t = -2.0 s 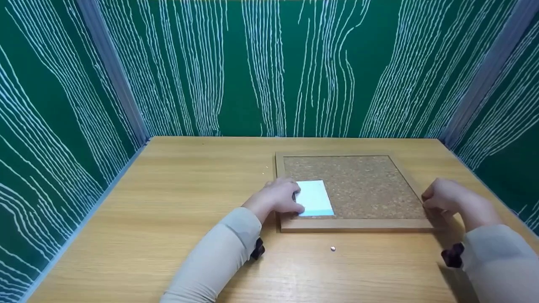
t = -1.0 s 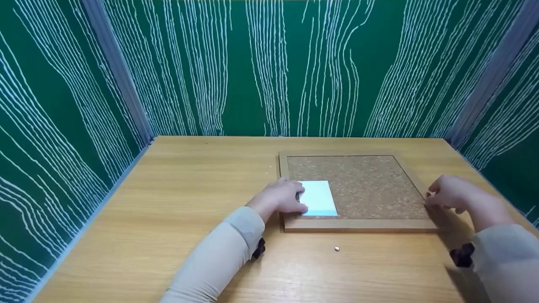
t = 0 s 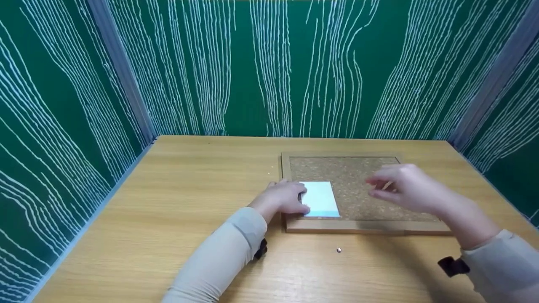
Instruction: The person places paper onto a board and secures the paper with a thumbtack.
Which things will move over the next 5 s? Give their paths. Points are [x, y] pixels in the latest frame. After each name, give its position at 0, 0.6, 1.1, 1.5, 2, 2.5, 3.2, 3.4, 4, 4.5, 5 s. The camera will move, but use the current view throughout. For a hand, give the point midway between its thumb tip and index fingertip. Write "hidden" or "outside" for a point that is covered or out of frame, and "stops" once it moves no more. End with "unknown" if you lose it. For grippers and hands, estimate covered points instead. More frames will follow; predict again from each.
right hand: [378, 189] [354, 233] [349, 247] [350, 248] [355, 242] [351, 243] [349, 246] [347, 247] [345, 229] [347, 241] [350, 251]

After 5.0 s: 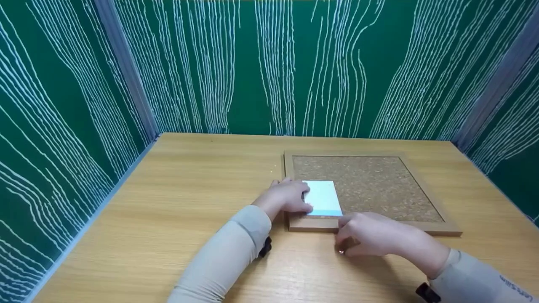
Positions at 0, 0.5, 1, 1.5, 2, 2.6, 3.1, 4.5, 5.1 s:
small metal thumbtack: [341, 252] [341, 251] [341, 246] [340, 211] [347, 181] [353, 174] [346, 174] [324, 183] [319, 182]
right hand: [354, 250] [354, 250] [353, 245] [352, 211] [360, 180] [367, 175] [359, 175] [335, 181] [333, 182]

